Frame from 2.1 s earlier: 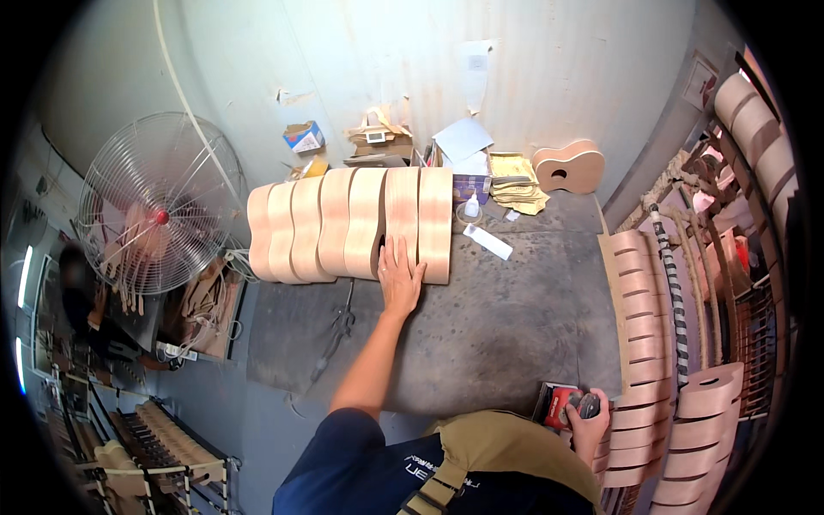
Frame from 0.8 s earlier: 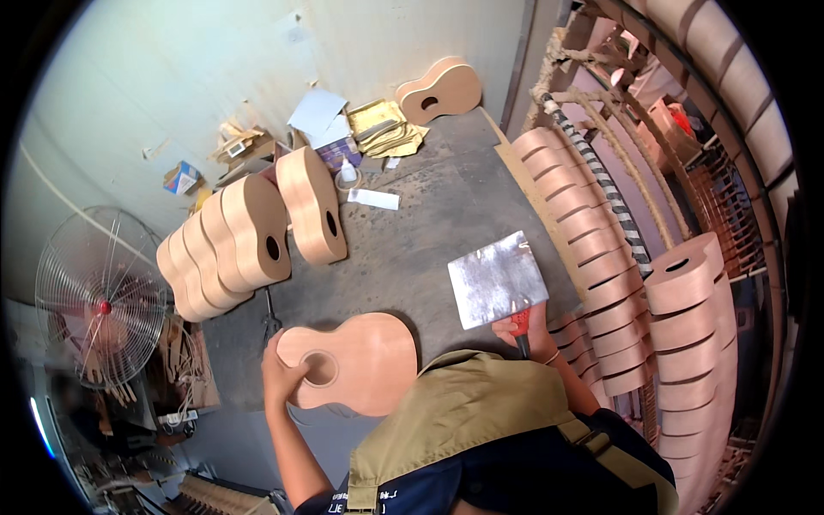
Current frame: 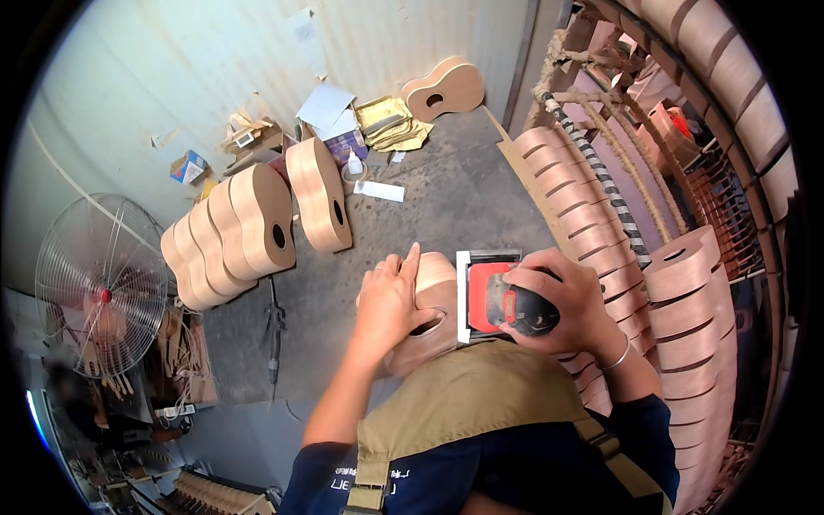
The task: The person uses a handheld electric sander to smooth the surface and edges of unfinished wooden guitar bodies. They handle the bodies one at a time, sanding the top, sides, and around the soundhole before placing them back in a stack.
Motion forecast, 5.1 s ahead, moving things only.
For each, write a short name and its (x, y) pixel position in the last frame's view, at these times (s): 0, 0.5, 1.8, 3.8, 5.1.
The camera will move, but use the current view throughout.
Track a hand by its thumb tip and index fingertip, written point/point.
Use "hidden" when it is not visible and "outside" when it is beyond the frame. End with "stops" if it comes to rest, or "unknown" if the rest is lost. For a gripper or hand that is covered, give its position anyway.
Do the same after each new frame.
unfinished wooden guitar body: (427, 313) (432, 320) (411, 322) (368, 342) (368, 347)
red and black electric sander: (502, 299) (474, 309) (480, 312) (421, 322) (412, 313)
left hand: (431, 314)/(414, 247) (435, 315)/(418, 255) (412, 331)/(375, 277) (378, 356)/(333, 313) (376, 361)/(326, 319)
right hand: (511, 322)/(507, 280) (490, 346)/(464, 307) (481, 328)/(485, 287) (429, 331)/(419, 285) (419, 322)/(396, 285)

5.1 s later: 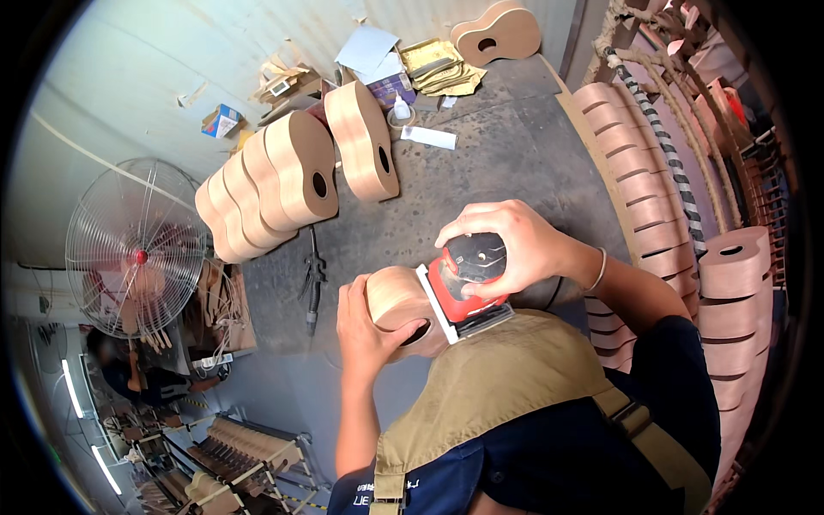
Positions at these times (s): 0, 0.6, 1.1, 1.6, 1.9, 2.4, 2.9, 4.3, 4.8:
unfinished wooden guitar body: (412, 306) (407, 303) (419, 303) (417, 304) (418, 302) (410, 307) (406, 307) (401, 307) (411, 269)
red and black electric sander: (463, 277) (456, 282) (482, 279) (473, 276) (474, 276) (485, 269) (506, 267) (494, 267) (535, 254)
left hand: (419, 322)/(369, 275) (418, 320)/(367, 274) (417, 315)/(361, 273) (410, 313)/(353, 273) (411, 313)/(355, 271) (398, 318)/(344, 282) (382, 323)/(333, 292) (380, 322)/(332, 291) (392, 310)/(335, 286)
right hand: (470, 288)/(448, 245) (464, 294)/(444, 251) (488, 293)/(468, 256) (484, 306)/(462, 267) (482, 306)/(462, 267) (492, 283)/(477, 247) (508, 274)/(508, 237) (500, 273)/(500, 234) (543, 258)/(556, 222)

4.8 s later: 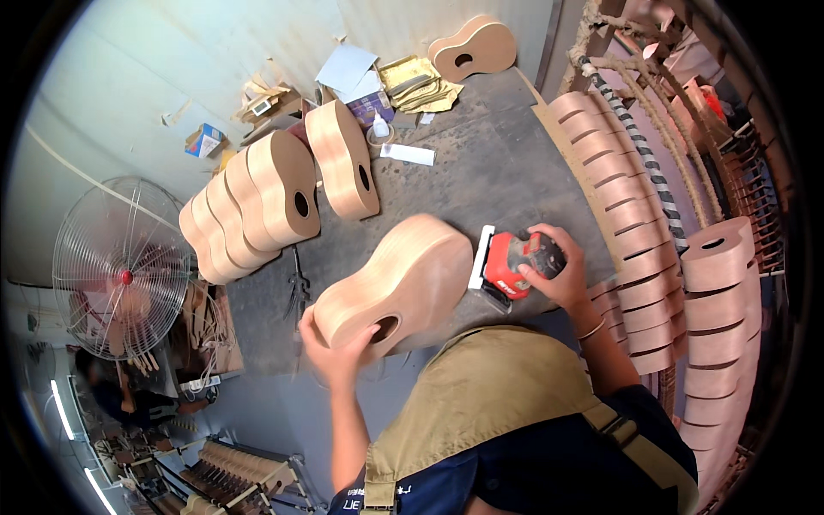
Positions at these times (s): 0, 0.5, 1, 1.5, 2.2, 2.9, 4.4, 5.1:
unfinished wooden guitar body: (394, 286) (403, 282) (461, 260) (442, 265) (443, 266) (447, 264) (440, 268) (437, 264)
red and black electric sander: (515, 264) (542, 272) (526, 267) (504, 259) (496, 257) (521, 244) (522, 202) (518, 202)
left hand: (377, 327)/(320, 306) (411, 300)/(369, 250) (470, 268)/(439, 217) (445, 283)/(417, 230) (452, 282)/(424, 227) (445, 280)/(417, 228) (438, 314)/(388, 277) (436, 306)/(389, 267)
right hand: (523, 267)/(534, 232) (554, 279)/(569, 244) (540, 299)/(536, 259) (520, 278)/(502, 243) (515, 297)/(485, 258) (532, 271)/(512, 229) (529, 207)/(553, 164) (522, 207)/(544, 156)

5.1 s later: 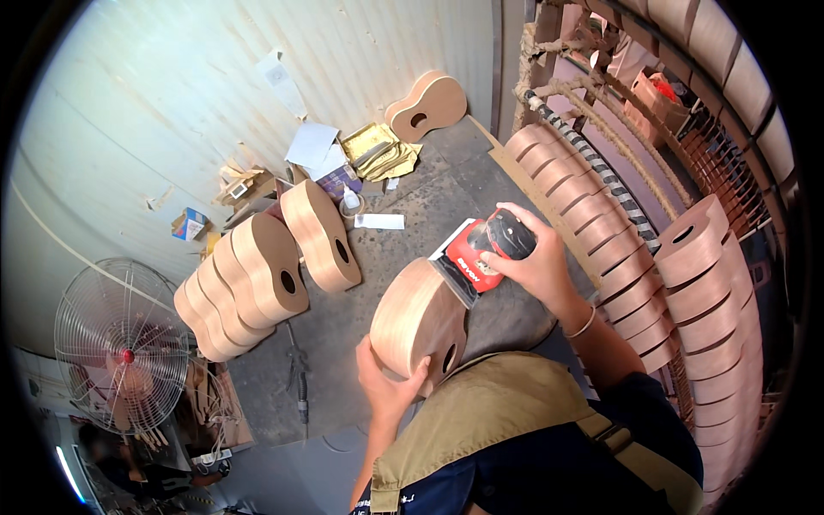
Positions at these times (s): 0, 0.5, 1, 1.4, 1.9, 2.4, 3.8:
red and black electric sander: (482, 254) (484, 251) (486, 247) (488, 247) (479, 274) (480, 282) (465, 277)
left hand: (426, 360)/(375, 332) (428, 358)/(376, 330) (432, 358)/(383, 330) (437, 359)/(388, 331) (440, 355)/(392, 324) (434, 351)/(384, 320) (435, 344)/(384, 313)
right hand: (486, 257)/(498, 205) (487, 255)/(500, 205) (490, 251)/(495, 198) (491, 249)/(487, 198) (489, 286)/(484, 224) (491, 293)/(502, 235) (481, 297)/(485, 240)

